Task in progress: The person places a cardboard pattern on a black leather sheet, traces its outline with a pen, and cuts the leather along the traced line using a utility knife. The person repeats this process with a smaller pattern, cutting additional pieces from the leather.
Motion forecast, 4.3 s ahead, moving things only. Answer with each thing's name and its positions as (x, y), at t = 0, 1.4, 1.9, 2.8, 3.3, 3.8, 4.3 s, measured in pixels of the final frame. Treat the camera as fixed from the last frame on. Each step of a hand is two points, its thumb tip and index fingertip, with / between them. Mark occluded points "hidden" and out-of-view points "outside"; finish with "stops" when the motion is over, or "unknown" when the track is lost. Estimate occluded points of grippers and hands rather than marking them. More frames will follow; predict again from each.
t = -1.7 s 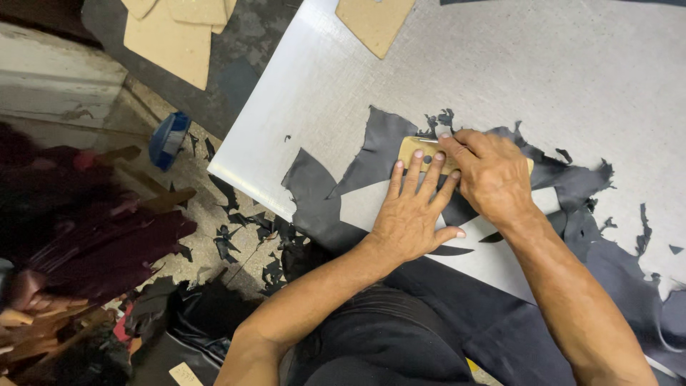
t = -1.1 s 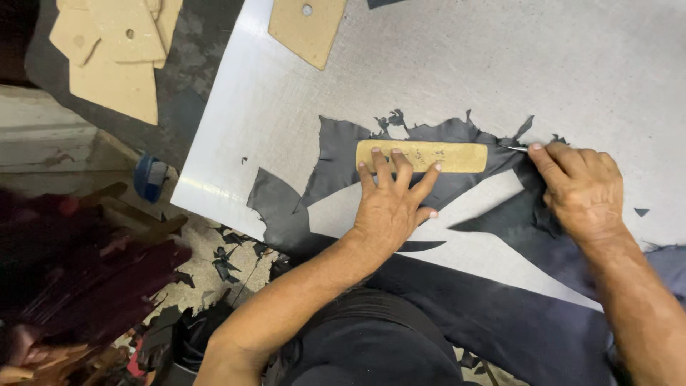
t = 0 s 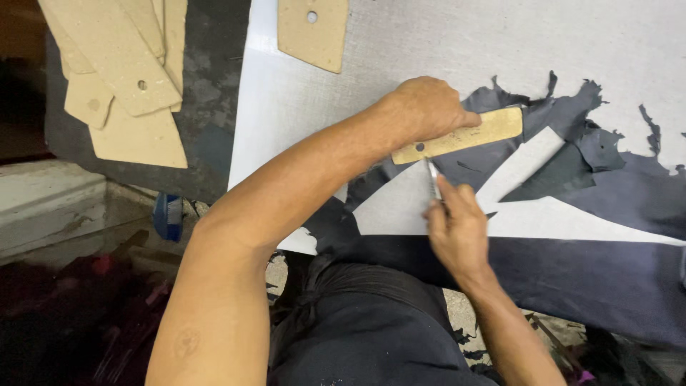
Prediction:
small narrow cardboard pattern: (459, 135) (459, 135) (481, 136) hidden hidden hidden hidden
metal utility knife: (434, 180) (543, 130) (527, 228) (581, 200) (609, 186) (640, 172) (623, 142)
large ragged black leather sheet: (611, 204) (611, 204) (611, 204) (611, 204) (611, 204) (605, 183) (649, 197)
triangular black leather offcut: (472, 168) (472, 168) (472, 168) (457, 152) (516, 118) (413, 57) (403, 81)
jagged black leather offcut: hidden (555, 106) (555, 106) (555, 106) (550, 91) (434, 61) (452, 73)
left hand: (451, 127)/(470, 128) (431, 131)/(464, 123) (446, 156)/(437, 146) (446, 162)/(427, 151) (521, 106)/(500, 100) (402, 73)/(393, 65) (494, 143)/(472, 138)
right hand: (439, 198)/(440, 173) (571, 155)/(543, 124) (517, 228)/(532, 200) (683, 222)/outside (609, 184)/(627, 176) (630, 185)/(646, 168) (642, 161)/(639, 149)

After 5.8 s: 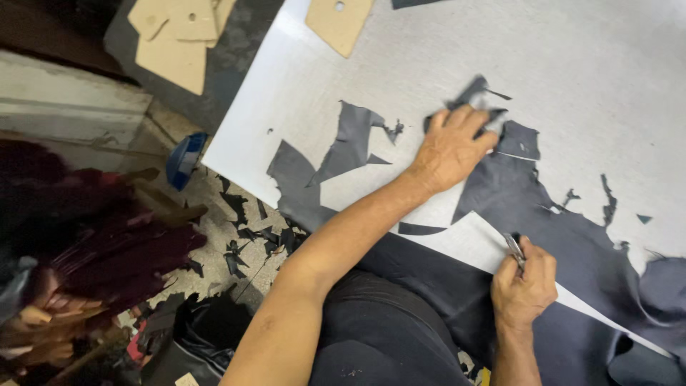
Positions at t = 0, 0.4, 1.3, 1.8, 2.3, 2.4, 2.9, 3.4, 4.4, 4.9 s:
metal utility knife: (516, 250) (515, 240) (429, 303) (395, 335) (486, 345) (525, 352) (681, 378) outside (655, 210) (626, 203)
large ragged black leather sheet: (573, 252) (573, 252) (573, 252) (573, 252) (573, 252) (573, 252) (573, 252) outside (529, 228) (524, 228)
jagged black leather offcut: (474, 99) (371, 144) hidden hidden hidden hidden hidden hidden hidden hidden
angular black leather scrap: (349, 142) (342, 127) hidden hidden hidden hidden hidden hidden hidden hidden
tiny triangular leather scrap: (377, 161) (377, 161) (377, 161) (377, 161) (377, 189) (377, 187) hidden hidden hidden hidden
left hand: (489, 156)/(491, 133) (362, 150)/(341, 133) (226, 247)/(230, 241) (357, 178)/(354, 164) (364, 183)/(357, 178) (362, 183)/(359, 175) (291, 241)/(285, 247) (486, 172)/(475, 157) (287, 106)/(280, 84) (513, 159)/(513, 133)
right hand: (518, 251)/(523, 238) (521, 244)/(520, 235) (426, 310)/(432, 312) (389, 336)/(394, 334) (488, 347)/(497, 334) (527, 353)/(538, 342) (668, 377)/outside outside (610, 211)/(644, 217) (599, 208)/(621, 220)

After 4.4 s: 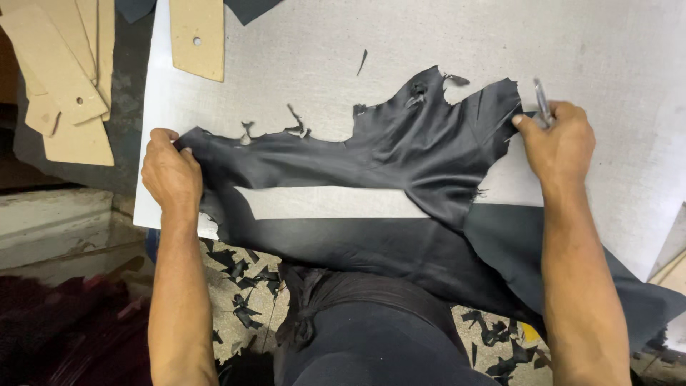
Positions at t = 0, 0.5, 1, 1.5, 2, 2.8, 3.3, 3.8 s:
metal utility knife: (541, 104) (519, 108) (564, 96) (477, 238) (517, 231) (568, 98) (608, 94) (614, 67)
large ragged black leather sheet: (413, 161) (426, 169) (464, 155) (463, 189) (469, 194) (442, 149) (418, 143) (415, 138)
left hand: (190, 147)/(174, 130) (403, 111)/(391, 90) (443, 111)/(443, 81) (485, 174)/(505, 123) (485, 180)/(509, 130) (418, 167)/(407, 110) (540, 202)/(558, 145) (312, 193)/(297, 151)
right hand: (507, 121)/(538, 114) (500, 122)/(523, 125) (560, 104)/(587, 92) (478, 249)/(498, 230) (494, 240)/(494, 240) (570, 102)/(575, 106) (590, 98)/(590, 100) (592, 81)/(612, 68)

